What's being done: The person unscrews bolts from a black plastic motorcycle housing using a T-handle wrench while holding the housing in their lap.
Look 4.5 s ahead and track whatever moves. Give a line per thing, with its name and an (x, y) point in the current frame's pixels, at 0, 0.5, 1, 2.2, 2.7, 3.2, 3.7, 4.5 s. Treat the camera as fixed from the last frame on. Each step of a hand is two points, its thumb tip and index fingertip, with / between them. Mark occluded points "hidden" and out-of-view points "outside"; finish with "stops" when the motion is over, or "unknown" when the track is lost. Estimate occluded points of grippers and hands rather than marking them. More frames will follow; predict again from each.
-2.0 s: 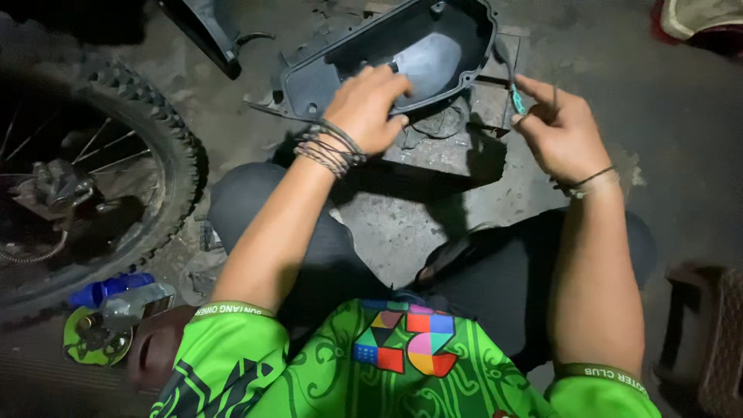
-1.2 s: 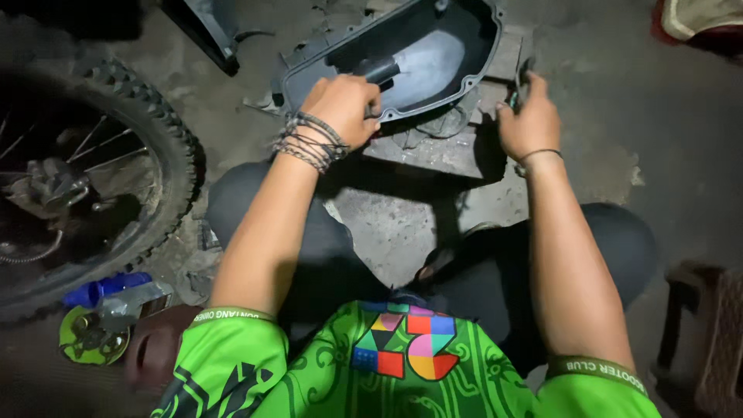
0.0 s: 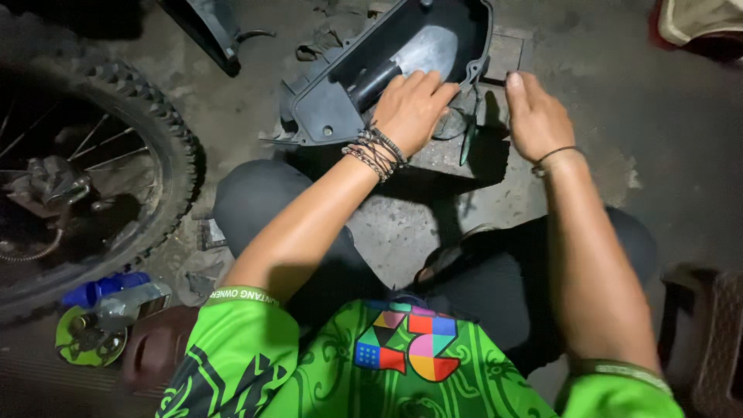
black plastic motorcycle housing: (385, 67) (394, 81) stops
metal T-handle wrench: hidden (551, 126) (542, 124) (538, 121) stops
left hand: (444, 109)/(452, 89) (440, 130)/(473, 99) (437, 126)/(469, 91) (437, 119)/(468, 86) stops
right hand: (514, 76)/(509, 83) (512, 101)/(508, 97) (510, 99)/(497, 81) (508, 99)/(493, 75) (504, 110)/(487, 83) (506, 111)/(483, 87) (505, 109)/(482, 86) (509, 103)/(496, 76)

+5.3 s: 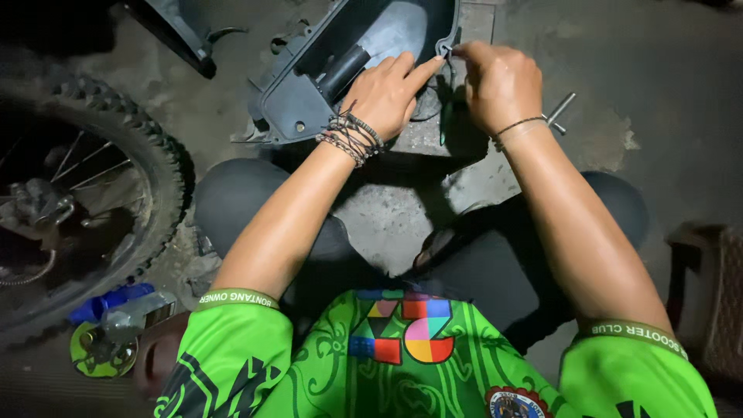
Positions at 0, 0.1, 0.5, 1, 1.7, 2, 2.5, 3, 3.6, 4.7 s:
metal T-handle wrench: (506, 89) (512, 88) (513, 88) (506, 90) (510, 91) (529, 87) (492, 126) (471, 124) stops
left hand: (409, 96)/(437, 59) (410, 95)/(438, 59) (410, 97)/(437, 59) (410, 97)/(437, 60) (410, 97)/(435, 61) (358, 118)/(351, 82) (384, 114)/(383, 112) (390, 120)/(388, 108) stops
right hand: (476, 70)/(456, 52) (481, 72)/(462, 48) (477, 70)/(459, 49) (472, 72)/(452, 52) (474, 74)/(453, 56) (507, 72)/(476, 53) (464, 115)/(437, 90) (441, 124)/(423, 96) (434, 121)/(430, 114) (437, 124)/(416, 103)

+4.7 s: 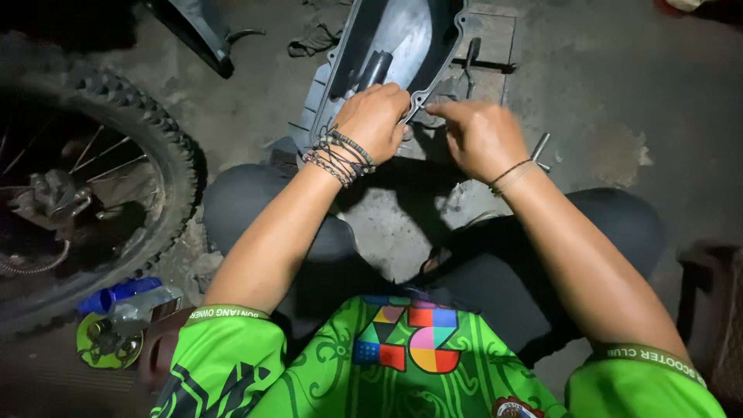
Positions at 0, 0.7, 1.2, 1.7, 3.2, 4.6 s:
right hand: (451, 134)/(431, 112) (454, 127)/(435, 104) (456, 123)/(437, 101) (449, 129)/(431, 112) (466, 120)/(434, 99) (453, 128)/(427, 109)

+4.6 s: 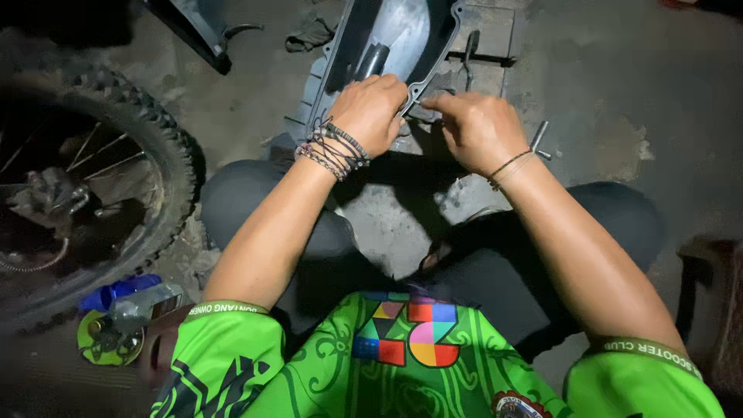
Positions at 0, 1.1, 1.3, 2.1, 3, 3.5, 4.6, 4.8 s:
green toothbrush: (469, 79) (469, 79) (469, 79) (469, 79) (476, 86) (448, 107) (468, 88) (461, 97)
metal T-handle wrench: (485, 129) (485, 125) (486, 123) (488, 123) (491, 117) (493, 113) (503, 103) (502, 107)
right hand: (452, 122)/(426, 103) (453, 119)/(426, 93) (454, 116)/(428, 91) (449, 114)/(429, 88) (467, 108)/(491, 112) (469, 131)/(477, 121) (487, 112)/(500, 110) (482, 119)/(484, 123)

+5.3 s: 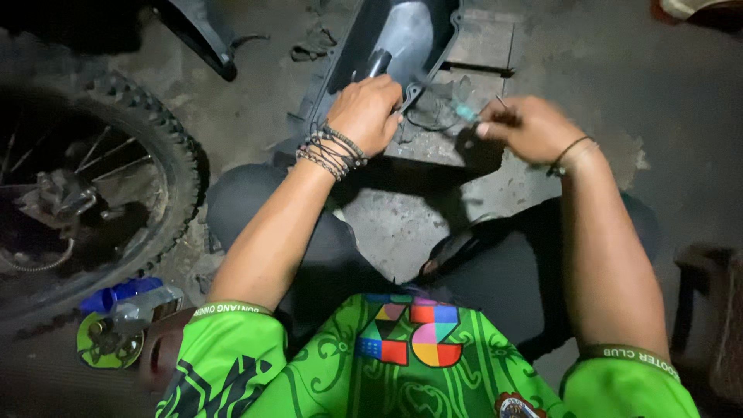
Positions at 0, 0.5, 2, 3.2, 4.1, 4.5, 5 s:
black plastic motorcycle housing: (385, 60) (384, 63) (387, 69) (386, 81) (404, 92) (411, 94) (416, 96)
green toothbrush: (459, 108) (451, 115) (484, 83) (463, 86) (467, 91) stops
metal T-handle wrench: (507, 110) (531, 172) (516, 104) hidden (519, 122) (526, 118) (526, 127)
left hand: (398, 116)/(391, 110) (400, 116)/(391, 112) (395, 126)/(405, 119) (350, 77)/(331, 63) (372, 73)/(352, 76) (378, 75)/(361, 76) (387, 80)/(372, 73)
right hand: (479, 128)/(481, 131) (470, 138)/(474, 143) (496, 112)/(505, 116) (460, 101)/(472, 101) (460, 128)/(467, 131) (480, 125)/(473, 123) (478, 130)/(472, 129)

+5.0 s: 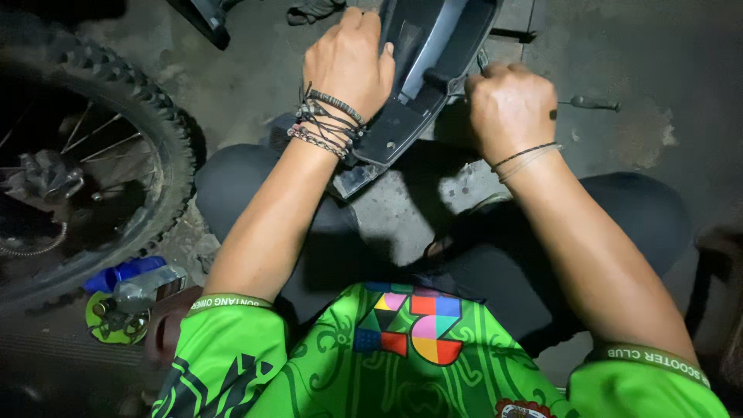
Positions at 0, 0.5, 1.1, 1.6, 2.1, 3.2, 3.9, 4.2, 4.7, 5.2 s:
black plastic motorcycle housing: (420, 64) (424, 65) (410, 63) (405, 65) (403, 65) (404, 65) (410, 62) (413, 64) (415, 66) (396, 58)
metal T-handle wrench: (546, 100) (549, 100) (511, 90) (527, 90) (528, 116) (503, 132) (482, 163) (456, 191) (442, 215) (514, 159)
left hand: (387, 45)/(370, 37) (391, 48)/(374, 44) (372, 37)/(357, 24) (367, 36)/(353, 17) (367, 36)/(352, 22) (367, 38)/(352, 20) (371, 37)/(353, 36) (374, 40)/(355, 36) (377, 39)/(360, 33) (353, 32)/(338, 33)
right hand: (490, 103)/(484, 102) (494, 98)/(487, 96) (525, 74)/(492, 49) (528, 27)/(509, 32) (479, 86)/(467, 77) (465, 111)/(455, 105) (454, 128)/(445, 127) (433, 168)/(427, 162) (410, 184)/(405, 185) (482, 113)/(463, 74)

